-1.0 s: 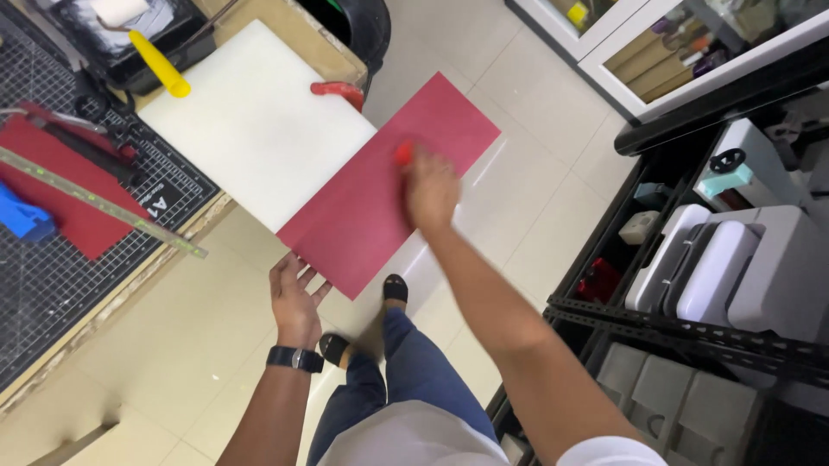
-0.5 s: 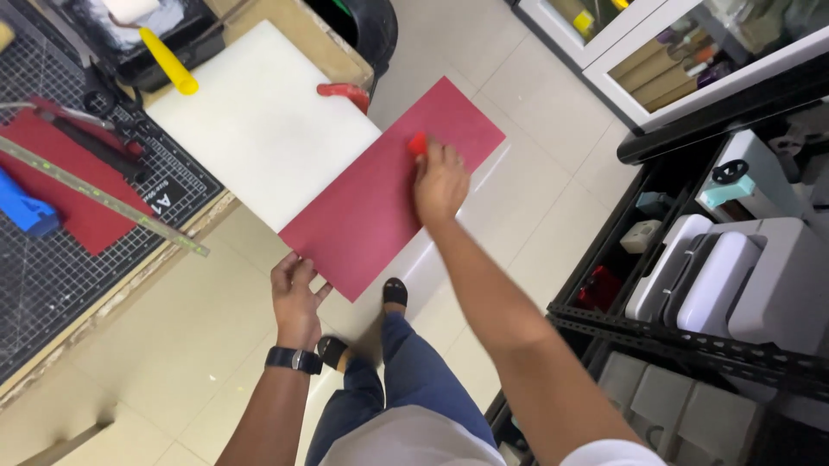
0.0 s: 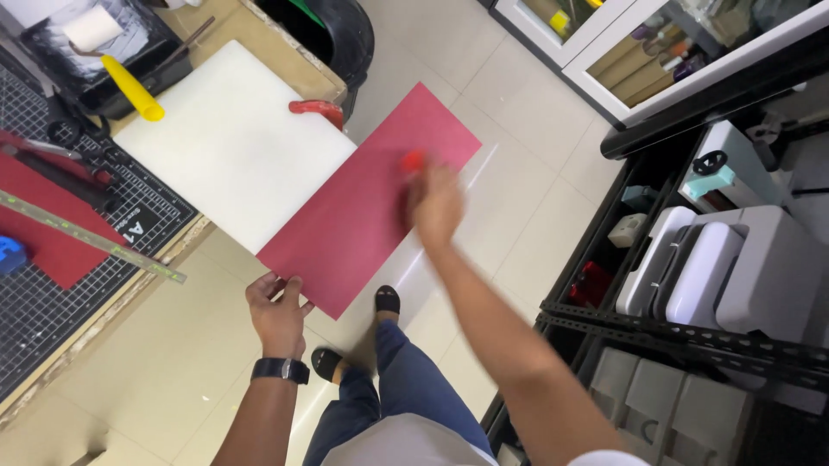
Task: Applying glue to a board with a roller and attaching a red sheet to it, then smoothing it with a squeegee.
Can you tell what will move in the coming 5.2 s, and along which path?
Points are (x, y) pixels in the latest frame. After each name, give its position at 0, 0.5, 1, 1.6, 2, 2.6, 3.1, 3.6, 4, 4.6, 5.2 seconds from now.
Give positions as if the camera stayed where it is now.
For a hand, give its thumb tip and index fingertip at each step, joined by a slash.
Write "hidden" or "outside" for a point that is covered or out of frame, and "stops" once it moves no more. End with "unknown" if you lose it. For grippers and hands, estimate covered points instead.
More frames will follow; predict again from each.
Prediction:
red rectangular sheet on a board: (373, 201) (375, 202) (372, 200) (342, 237) (337, 237) (337, 245) (337, 243) (333, 243) (335, 240) (336, 238) (343, 225)
small red squeegee: (413, 163) (356, 231) (494, 174) (414, 247) (412, 248) (473, 186) (358, 159) (349, 161) (336, 178) (335, 237) (316, 214)
left hand: (297, 277)/(273, 276) (297, 275)/(275, 275) (295, 275)/(258, 262) (350, 259)/(360, 224) (395, 201)/(402, 172) (420, 215)/(429, 188) (380, 242)/(352, 200) (380, 244)/(350, 201) (378, 249)/(348, 208) (297, 289)/(224, 297) (307, 272)/(246, 284)
right hand: (410, 193)/(415, 179) (355, 225)/(367, 241) (479, 182)/(495, 169) (412, 260)/(414, 210) (412, 263)/(412, 213) (466, 204)/(463, 182) (370, 161)/(357, 153) (363, 165)/(353, 158) (348, 176)/(342, 173) (347, 223)/(334, 223) (329, 215)/(323, 211)

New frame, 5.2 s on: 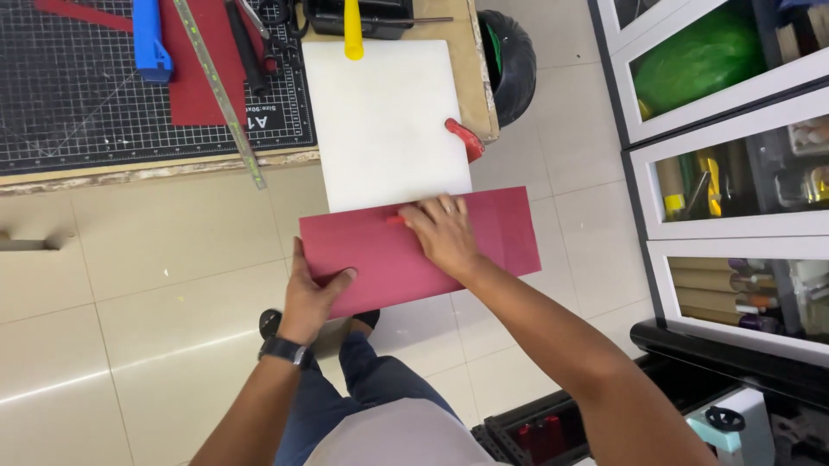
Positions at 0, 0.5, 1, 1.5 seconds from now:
red rectangular sheet on a board: (418, 250) (441, 248) stops
small red squeegee: (398, 220) (384, 264) (350, 229) (338, 231)
left hand: (364, 267)/(303, 234) (386, 264)/(329, 224) stops
right hand: (408, 229)/(405, 221) (399, 256)/(392, 247) (370, 238)/(358, 228) (356, 238)/(347, 228)

